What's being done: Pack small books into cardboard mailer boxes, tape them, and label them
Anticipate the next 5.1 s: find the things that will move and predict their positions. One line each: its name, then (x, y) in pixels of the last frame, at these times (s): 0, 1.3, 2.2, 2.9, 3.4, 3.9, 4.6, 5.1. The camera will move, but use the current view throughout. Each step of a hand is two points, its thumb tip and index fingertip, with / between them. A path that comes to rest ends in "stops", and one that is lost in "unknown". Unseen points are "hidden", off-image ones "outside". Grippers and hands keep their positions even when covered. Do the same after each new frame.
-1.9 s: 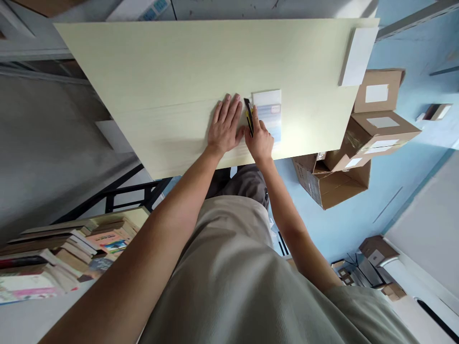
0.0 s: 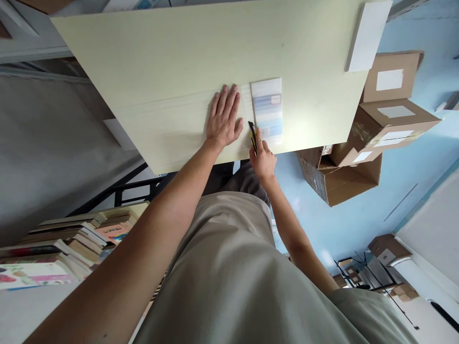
yellow and black utility knife: (253, 139) (256, 161) (181, 34) hidden hidden hidden hidden hidden
small book wrapped in white foam: (268, 112) (268, 112) (268, 112) (268, 112) (261, 116) (266, 117) (326, 75) (312, 76)
left hand: (247, 120)/(245, 93) (251, 127)/(249, 93) (160, 65)/outside (194, 95)/(200, 75) (256, 127)/(255, 120) (269, 125)/(266, 119) (402, 69)/(331, 95) (349, 73)/(299, 116)
right hand: (255, 149)/(257, 128) (258, 170)/(260, 151) (184, 94)/outside unknown

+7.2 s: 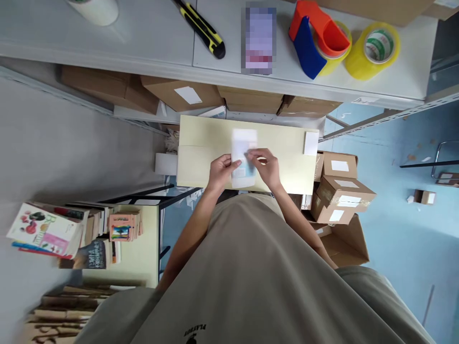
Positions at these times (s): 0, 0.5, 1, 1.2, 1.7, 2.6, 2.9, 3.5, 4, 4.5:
small book wrapped in white foam: (244, 158) (221, 160) (196, 145) (193, 137) stops
brown cardboard mailer box: outside outside outside outside outside outside outside (90, 341) outside (133, 251)
left hand: (244, 161)/(239, 158) (219, 162)/(219, 160) (192, 150)/(194, 150) (188, 142)/(191, 140) (177, 154)/(179, 152) (123, 296)/(128, 282) (102, 338)/(96, 335) outside/(101, 341) outside outside/(34, 334)
right hand: (248, 154)/(249, 154) (230, 157)/(235, 156) (200, 146)/(202, 145) (194, 141)/(200, 140) (193, 155)/(201, 152) (139, 279)/(146, 260) (102, 343)/(117, 314) outside outside (139, 276)/(153, 250)

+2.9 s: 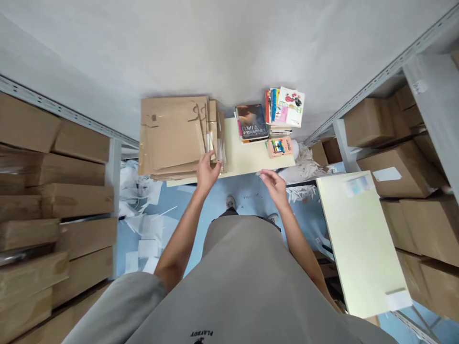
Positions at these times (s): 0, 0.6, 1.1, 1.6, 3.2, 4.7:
brown cardboard mailer box: (174, 134) (175, 135) (157, 96) (307, 172) (382, 242) (385, 248)
left hand: (223, 159)/(216, 150) (194, 157)/(193, 149) (48, 81)/(90, 114) (310, 144)/(299, 142) (398, 226)/(392, 223) (398, 237)/(391, 224)
right hand: (261, 174)/(260, 172) (212, 158)/(216, 159) (229, 148)/(233, 144) (362, 206)/(356, 203) (428, 289)/(399, 267) (439, 294)/(420, 284)

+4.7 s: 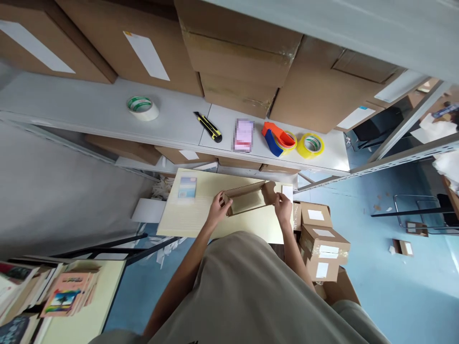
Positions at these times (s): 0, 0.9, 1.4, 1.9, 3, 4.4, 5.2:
brown cardboard mailer box: (249, 198) (240, 208) (239, 208) (240, 208) (241, 207) (244, 207) (244, 211)
left hand: (231, 200)/(225, 190) (223, 207)/(222, 199) (218, 213)/(221, 206) (225, 212)/(220, 206) (223, 204)/(225, 204) (222, 201)/(224, 200) (224, 200)/(224, 201)
right hand: (277, 195)/(273, 195) (256, 207)/(261, 209) (259, 210)/(261, 214) (258, 215)/(257, 218) (261, 209)/(258, 210) (264, 209)/(262, 206) (266, 209)/(262, 207)

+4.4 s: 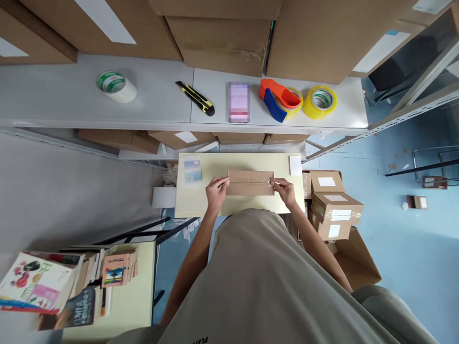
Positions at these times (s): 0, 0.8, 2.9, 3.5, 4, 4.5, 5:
brown cardboard mailer box: (250, 183) (251, 185) (237, 180) stops
orange and blue tape dispenser: (280, 100) (280, 100) (257, 183) (262, 185) (260, 189) (260, 196) (264, 187)
left hand: (228, 180)/(230, 178) (230, 179)/(230, 180) (247, 185)/(244, 170) (243, 200)/(247, 186) (235, 198)/(242, 196) (248, 189)/(246, 191) (227, 181)/(225, 185)
right hand: (271, 182)/(270, 179) (273, 182)/(269, 181) (256, 196)/(262, 185) (266, 197)/(262, 185) (265, 202)/(261, 192) (258, 206)/(265, 199) (258, 195)/(277, 196)

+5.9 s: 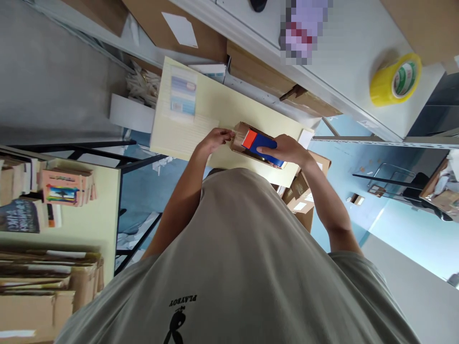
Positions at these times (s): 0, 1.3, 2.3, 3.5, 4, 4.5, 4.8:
brown cardboard mailer box: (247, 141) (259, 159) (267, 158) (283, 160) (280, 161) (263, 154) (265, 152)
orange and blue tape dispenser: (261, 146) (273, 162) (281, 160) (318, 174) (322, 176) (303, 166) (309, 166)
left hand: (238, 135)/(232, 136) (262, 168)/(271, 134) (259, 158)/(262, 146) (261, 165)/(272, 139) (255, 165)/(267, 140) (234, 162)/(244, 134) (236, 162)/(246, 134)
right hand: (250, 149)/(271, 157) (262, 167)/(286, 171) (278, 161)/(293, 167) (307, 177)/(321, 183) (312, 177)/(325, 184) (296, 168)/(306, 175) (301, 168)/(312, 173)

